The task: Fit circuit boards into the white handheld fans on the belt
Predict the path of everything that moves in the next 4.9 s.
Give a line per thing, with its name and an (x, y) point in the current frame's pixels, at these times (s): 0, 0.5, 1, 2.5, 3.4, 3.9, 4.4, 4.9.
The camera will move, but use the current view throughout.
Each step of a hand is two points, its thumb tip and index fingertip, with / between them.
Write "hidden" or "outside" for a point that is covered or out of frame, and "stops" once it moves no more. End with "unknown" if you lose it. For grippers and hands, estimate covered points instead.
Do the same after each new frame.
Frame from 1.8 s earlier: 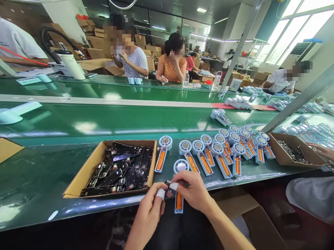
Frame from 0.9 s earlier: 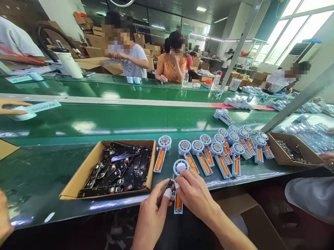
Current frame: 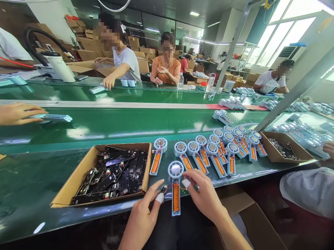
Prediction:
white handheld fan with orange battery: (176, 184) (176, 184) (176, 184) (176, 184) (176, 184) (176, 184) (181, 189) (173, 193)
black circuit board: (162, 192) (161, 196) (161, 192) (161, 193) (163, 190) (164, 187) (192, 211) (191, 216)
left hand: (161, 194)/(166, 182) (149, 206)/(171, 190) (161, 194)/(161, 186) (162, 193)/(163, 182) (163, 193)/(169, 184) (166, 190)/(172, 183) (180, 191)/(181, 190) (176, 190)/(177, 185)
right hand: (184, 185)/(178, 179) (180, 184)/(171, 184) (175, 185)/(168, 185) (175, 183)/(165, 182) (175, 181)/(168, 183) (172, 182)/(169, 182) (178, 198)/(178, 198) (185, 198)/(182, 192)

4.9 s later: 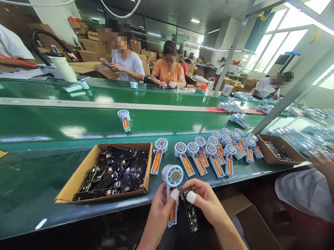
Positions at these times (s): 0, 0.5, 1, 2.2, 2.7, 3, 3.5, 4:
white handheld fan with orange battery: (173, 192) (172, 188) (169, 191) (171, 186) (167, 184) (178, 181) (176, 165) (176, 166)
black circuit board: (190, 212) (184, 211) (179, 198) (178, 194) (171, 200) (179, 188) (176, 175) (176, 172)
white handheld fan with orange battery: (159, 154) (159, 154) (159, 154) (159, 154) (159, 154) (159, 154) (159, 154) (161, 174)
left hand: (177, 188)/(177, 184) (174, 190)/(174, 182) (168, 193)/(172, 183) (166, 186)/(168, 179) (168, 186)/(174, 183) (173, 188)/(176, 197) (152, 151)/(158, 152) (163, 178)/(167, 173)
right hand: (185, 195)/(183, 190) (182, 217)/(181, 213) (179, 195)/(181, 208) (184, 202)/(179, 181) (176, 213)/(169, 183) (178, 204)/(182, 178) (176, 184)/(177, 164) (175, 189)/(168, 175)

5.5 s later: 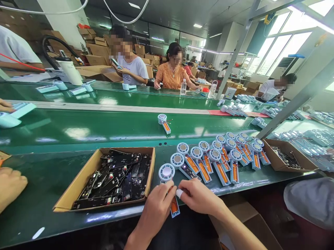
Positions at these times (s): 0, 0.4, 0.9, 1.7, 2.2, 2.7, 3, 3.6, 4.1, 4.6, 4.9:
white handheld fan with orange battery: (170, 188) (172, 187) (170, 184) (173, 179) (172, 182) (172, 180) (171, 181) (173, 184) (169, 185) (171, 184) (172, 184)
black circuit board: hidden hidden hidden hidden hidden hidden hidden (123, 157) (159, 197) (156, 196) (153, 210)
left hand: (171, 193)/(178, 187) (174, 187)/(180, 186) (172, 186)/(179, 188) (154, 190)/(162, 175) (128, 182)/(129, 183) (131, 173)/(136, 170) (136, 159)/(132, 158) (123, 155)/(127, 153) (169, 192)/(165, 196) (162, 196)/(158, 190) (147, 212)/(157, 201)
right hand: (179, 192)/(183, 199) (177, 185)/(182, 197) (176, 177)/(181, 195) (210, 207)/(205, 212) (176, 186)/(168, 186) (171, 180)/(165, 183) (173, 183)/(166, 184) (173, 187)/(169, 184) (175, 189)/(164, 179) (173, 187)/(165, 189) (173, 192)/(165, 194)

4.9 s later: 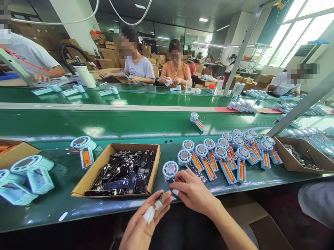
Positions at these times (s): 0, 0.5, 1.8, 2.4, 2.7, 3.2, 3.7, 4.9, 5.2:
white handheld fan with orange battery: (176, 180) (176, 180) (177, 187) (171, 188) (174, 191) stops
black circuit board: (158, 203) (156, 205) (166, 195) (159, 193) (159, 193) (164, 195) (159, 199) stops
left hand: (152, 205)/(162, 196) (163, 205)/(164, 204) (162, 199)/(172, 200) (159, 197)/(161, 191) (160, 194)/(162, 195) (162, 194)/(167, 190) (161, 197)/(162, 186) (158, 197)/(159, 185) (157, 201)/(163, 185)
right hand: (178, 188)/(169, 189) (176, 189)/(169, 192) (171, 191)/(167, 194) (171, 182)/(165, 183) (173, 193)/(167, 196) (172, 188)/(164, 191) (172, 187)/(170, 191) (175, 194)/(166, 192) (174, 188)/(166, 191)

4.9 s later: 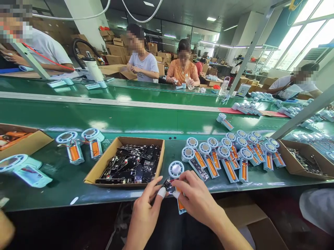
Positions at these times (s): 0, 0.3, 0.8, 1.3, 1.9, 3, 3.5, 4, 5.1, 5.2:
white handheld fan with orange battery: (178, 185) (178, 185) (178, 185) (178, 185) (178, 185) (176, 194) (171, 187) hidden (174, 190) (173, 190)
black circuit board: (164, 190) (162, 190) (161, 192) (162, 190) (167, 187) (191, 208) (191, 206) (184, 205) (187, 197) (184, 199)
left hand: (163, 189)/(163, 178) (161, 193)/(167, 179) (161, 191)/(165, 181) (162, 192)/(168, 183) (165, 191)/(172, 183) (178, 190)/(181, 187) (174, 191)/(171, 181) unknown
right hand: (179, 187)/(170, 185) (178, 182)/(171, 184) (174, 183)/(166, 184) (175, 181)/(167, 183) (175, 183)/(168, 182) (182, 198)/(182, 195) (186, 193)/(185, 184) (181, 208)/(185, 212) (186, 204)/(183, 187) (188, 207)/(184, 189)

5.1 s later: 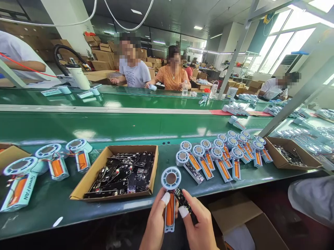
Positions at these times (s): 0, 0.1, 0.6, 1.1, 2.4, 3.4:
black circuit board: (194, 173) (194, 173) (194, 173) (194, 173) (194, 173) (184, 174)
white handheld fan with orange battery: (170, 195) (169, 195) (168, 190) (167, 186) (167, 180) (173, 177)
black circuit board: (184, 201) (180, 204) (173, 198) (171, 198) (171, 192) (176, 187)
left hand: (170, 191)/(173, 186) (168, 191)/(171, 186) (162, 189)/(168, 186) (166, 190)/(162, 182) (167, 177)/(170, 179) (177, 178)/(169, 180)
right hand: (183, 209)/(179, 191) (184, 211)/(180, 193) (179, 207)/(175, 186) (177, 209)/(171, 185) (198, 178)/(193, 169) (180, 192)/(177, 180)

